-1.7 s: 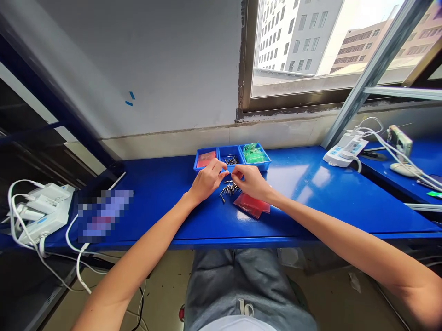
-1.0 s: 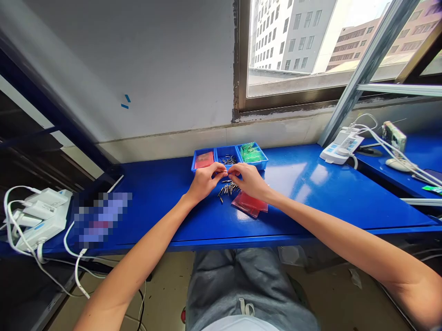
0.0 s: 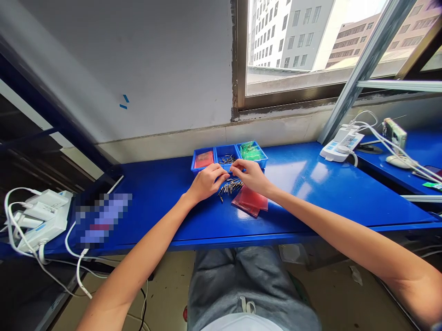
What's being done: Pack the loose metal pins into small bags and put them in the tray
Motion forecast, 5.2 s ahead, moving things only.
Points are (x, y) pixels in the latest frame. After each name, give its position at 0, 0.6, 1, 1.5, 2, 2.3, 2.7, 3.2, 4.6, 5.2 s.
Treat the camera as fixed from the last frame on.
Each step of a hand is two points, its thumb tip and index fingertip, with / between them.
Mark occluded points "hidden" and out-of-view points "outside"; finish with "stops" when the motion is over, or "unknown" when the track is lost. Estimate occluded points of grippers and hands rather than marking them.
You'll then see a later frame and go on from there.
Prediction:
left hand: (229, 176)/(228, 177) (226, 172)/(228, 167) (226, 170)/(223, 166) (224, 177)/(225, 175) (224, 178)/(224, 180) (223, 174)/(224, 175) (225, 174)/(226, 174) (225, 177)/(225, 175) (227, 175)/(226, 175) (228, 175)/(229, 167)
right hand: (232, 168)/(231, 173) (229, 172)/(229, 176) (234, 168)/(231, 172) (234, 167)/(232, 172) (232, 176)/(232, 180) (232, 175)/(231, 178) (231, 174)/(231, 179) (227, 176)/(228, 181) (233, 168)/(232, 172) (230, 170)/(230, 176)

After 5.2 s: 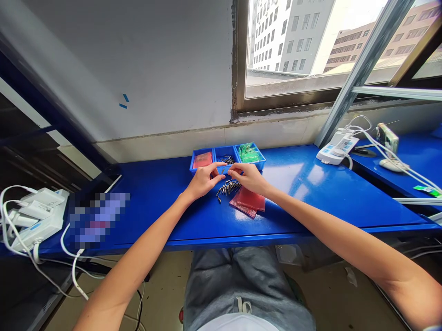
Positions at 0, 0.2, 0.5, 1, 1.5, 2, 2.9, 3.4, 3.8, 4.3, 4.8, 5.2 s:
small metal pin: (227, 174) (225, 176) (227, 177) (232, 158) hidden hidden hidden hidden hidden hidden hidden hidden
left hand: (226, 176)/(227, 168) (226, 174)/(224, 172) (229, 176)/(221, 177) (220, 170)/(221, 164) (224, 180)/(225, 180) (225, 182)/(225, 184) (223, 174)/(225, 174) (225, 175)/(226, 172) (224, 175)/(226, 175) (227, 175)/(226, 172) (227, 175)/(229, 172) (227, 174)/(225, 174)
right hand: (228, 171)/(229, 177) (227, 175)/(226, 180) (226, 177)/(226, 182) (234, 158)/(233, 161) (233, 177)/(232, 180) (231, 179)/(231, 183) (231, 175)/(230, 180) (226, 178)/(227, 182) (226, 179)/(227, 184) (231, 175)/(227, 177) (229, 172)/(227, 176) (226, 175)/(225, 179)

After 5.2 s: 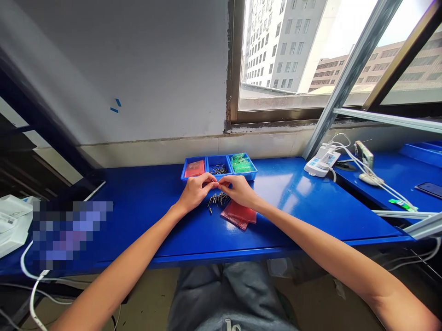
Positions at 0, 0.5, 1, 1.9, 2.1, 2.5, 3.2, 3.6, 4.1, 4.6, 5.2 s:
small metal pin: (218, 183) (223, 166) hidden hidden hidden hidden hidden hidden hidden hidden hidden
left hand: (218, 184)/(217, 184) (210, 179)/(211, 174) (217, 195)/(217, 194) (215, 189)/(216, 192) (214, 190)/(215, 192) (214, 190)/(216, 192) (219, 192)/(218, 191) (219, 191)/(219, 193) (218, 183)/(217, 186) (217, 187)/(218, 183) (215, 186)/(220, 184)
right hand: (218, 185)/(217, 189) (225, 166)/(223, 168) (230, 188)/(226, 190) (239, 188)/(234, 193) (237, 187)/(233, 191) (236, 185)/(233, 188) (224, 189)/(222, 190) (222, 187)/(220, 189) (222, 186)/(223, 191) (219, 187)/(221, 192) (225, 184)/(219, 186)

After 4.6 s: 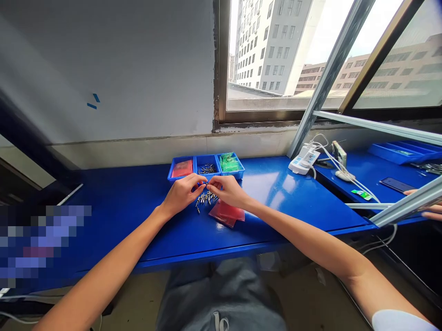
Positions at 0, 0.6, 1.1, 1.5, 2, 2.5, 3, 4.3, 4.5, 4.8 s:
right hand: (207, 186)/(209, 192) (213, 184)/(208, 185) (209, 186)/(206, 188) (207, 187)/(206, 193) (209, 185)/(206, 187) (210, 184)/(204, 185) (213, 183)/(206, 183) (213, 191)/(211, 192) stops

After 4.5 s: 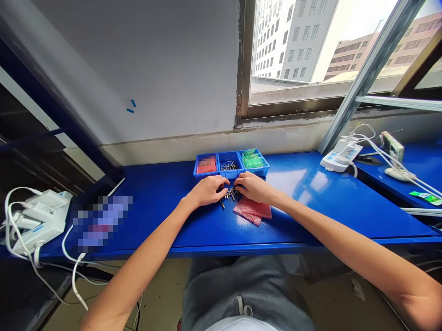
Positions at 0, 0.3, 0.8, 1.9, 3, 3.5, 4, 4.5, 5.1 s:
left hand: (226, 189)/(230, 186) (227, 189)/(230, 186) (231, 189)/(231, 189) (229, 184)/(230, 184) (233, 185)/(231, 183) (231, 184)/(233, 179) (230, 179)/(231, 175) (229, 183)/(232, 181) (230, 178)/(232, 177)
right hand: (237, 186)/(234, 188) (235, 185)/(234, 189) (240, 184)/(235, 187) (232, 183)/(238, 192) (231, 185)/(231, 187) (232, 182)/(233, 187) (231, 184)/(230, 189) (229, 180)/(234, 191) (232, 182)/(226, 183)

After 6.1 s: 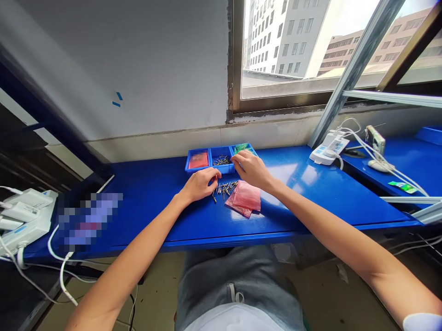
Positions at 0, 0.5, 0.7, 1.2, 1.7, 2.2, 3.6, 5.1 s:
left hand: (216, 180)/(221, 180) (222, 187)/(226, 186) (222, 187)/(225, 187) (220, 179)/(221, 180) (217, 174)/(218, 172) (222, 179)/(223, 176) (220, 176)/(222, 176) (222, 175)/(223, 175)
right hand: (234, 161)/(231, 165) (230, 182)/(229, 184) (230, 181)/(228, 184) (226, 178)/(226, 183) (225, 177)/(228, 181) (220, 179)/(225, 185) (222, 169)/(222, 180) (226, 177)/(222, 178)

